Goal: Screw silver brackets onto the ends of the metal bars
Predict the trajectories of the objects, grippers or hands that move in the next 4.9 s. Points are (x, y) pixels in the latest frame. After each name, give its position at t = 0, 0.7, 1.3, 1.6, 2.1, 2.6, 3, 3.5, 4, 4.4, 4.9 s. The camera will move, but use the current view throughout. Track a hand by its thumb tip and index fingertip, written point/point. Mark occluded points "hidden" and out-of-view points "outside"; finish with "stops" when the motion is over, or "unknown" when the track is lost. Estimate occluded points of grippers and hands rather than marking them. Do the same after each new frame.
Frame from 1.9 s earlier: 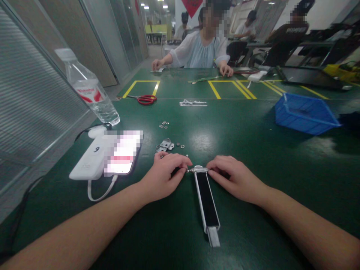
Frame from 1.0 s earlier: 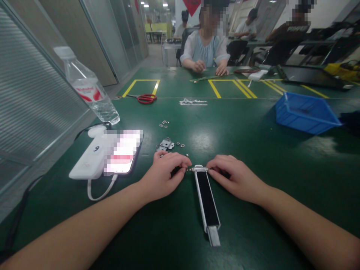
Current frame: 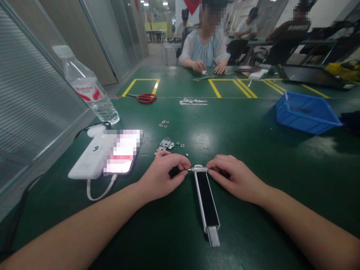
small metal washer: (182, 146) (182, 146) (182, 146) (182, 146) (182, 146) (182, 146) (182, 146) (182, 152) (182, 158) (182, 166) hidden
left hand: (185, 171)/(190, 170) (184, 169)/(187, 168) (185, 173)/(186, 171) (185, 173)/(187, 171) (186, 173)/(189, 171) (188, 172)/(190, 171) (189, 177)/(192, 161) (181, 169)/(187, 143) (175, 168)/(187, 151) (177, 166)/(188, 160) (178, 166)/(187, 168)

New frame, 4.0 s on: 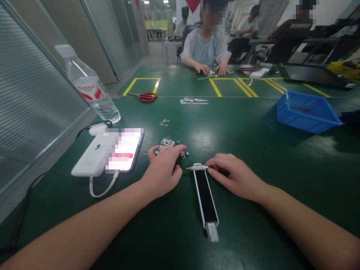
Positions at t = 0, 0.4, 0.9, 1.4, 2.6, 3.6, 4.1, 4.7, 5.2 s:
small metal washer: (183, 156) (183, 164) hidden hidden hidden (209, 166) stops
left hand: (175, 166)/(187, 150) (178, 164)/(188, 158) (178, 164)/(187, 166) (178, 165)/(184, 166) (203, 207)/(204, 209) (186, 169)/(192, 171) stops
right hand: (208, 170)/(204, 171) (208, 169)/(204, 171) (208, 170)/(204, 171) (209, 170)/(204, 171) (205, 201)/(202, 200) (212, 170)/(205, 168) stops

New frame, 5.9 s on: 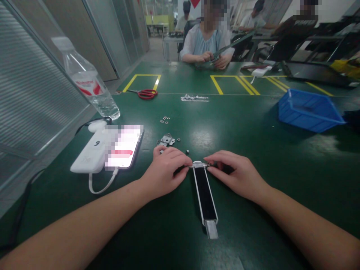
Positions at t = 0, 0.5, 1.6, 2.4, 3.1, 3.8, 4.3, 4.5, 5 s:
silver bracket: (161, 145) (161, 145) (161, 145) (161, 145) (167, 153) (173, 162) (175, 163) (177, 166) (179, 167)
left hand: (185, 167)/(191, 168) (185, 167)/(191, 168) (185, 167)/(191, 168) (186, 168)/(192, 168) (172, 154)/(169, 129) (170, 167)/(183, 141) (168, 166)/(184, 149) (170, 168)/(190, 155) (173, 167)/(185, 158)
right hand: (210, 167)/(203, 163) (210, 168)/(204, 165) (209, 168)/(205, 168) (208, 169)/(204, 169) (209, 170)/(201, 166) (209, 170)/(201, 166) (212, 168)/(206, 165) (212, 168)/(207, 168) (211, 167)/(209, 169)

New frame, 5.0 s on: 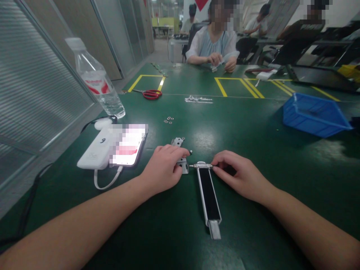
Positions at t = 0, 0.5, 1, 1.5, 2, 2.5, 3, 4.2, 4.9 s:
silver bracket: (178, 142) (178, 142) (178, 142) (178, 142) (178, 142) (179, 142) (216, 157) (221, 160) (218, 163)
left hand: (177, 166)/(189, 158) (178, 166)/(191, 161) (179, 167)/(193, 163) (188, 171)/(196, 164) (185, 160)/(187, 148) (178, 154)/(182, 141) (196, 178)/(217, 155) (187, 167)/(193, 166) (188, 166)/(194, 168)
right hand: (215, 168)/(213, 170) (215, 167)/(212, 169) (215, 167)/(212, 170) (215, 167)/(212, 170) (216, 166)/(212, 164) (218, 165)/(213, 163) (218, 169)/(217, 153) (225, 160)/(223, 162) (223, 163)/(221, 167)

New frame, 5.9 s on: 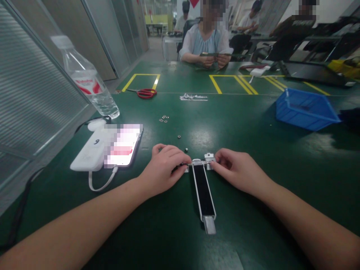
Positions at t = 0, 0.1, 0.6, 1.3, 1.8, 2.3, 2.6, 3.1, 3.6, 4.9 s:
small metal nut: (186, 149) (186, 149) (186, 149) (186, 149) (187, 149) (184, 158) (184, 160) (184, 159) (183, 154) (185, 162)
left hand: (183, 165)/(190, 166) (183, 165)/(190, 165) (184, 165)/(190, 165) (174, 163)/(186, 150) (178, 161)/(187, 142) (178, 162)/(190, 157) (178, 162)/(189, 161) (178, 162)/(189, 159) (181, 157)/(186, 153) (187, 165)/(187, 165)
right hand: (210, 163)/(216, 168) (211, 163)/(216, 169) (211, 164)/(216, 168) (214, 162)/(217, 165) (215, 160)/(217, 164) (214, 161)/(217, 165) (214, 161)/(217, 165) (213, 161)/(216, 165) (214, 161)/(216, 164) (209, 165)/(205, 164)

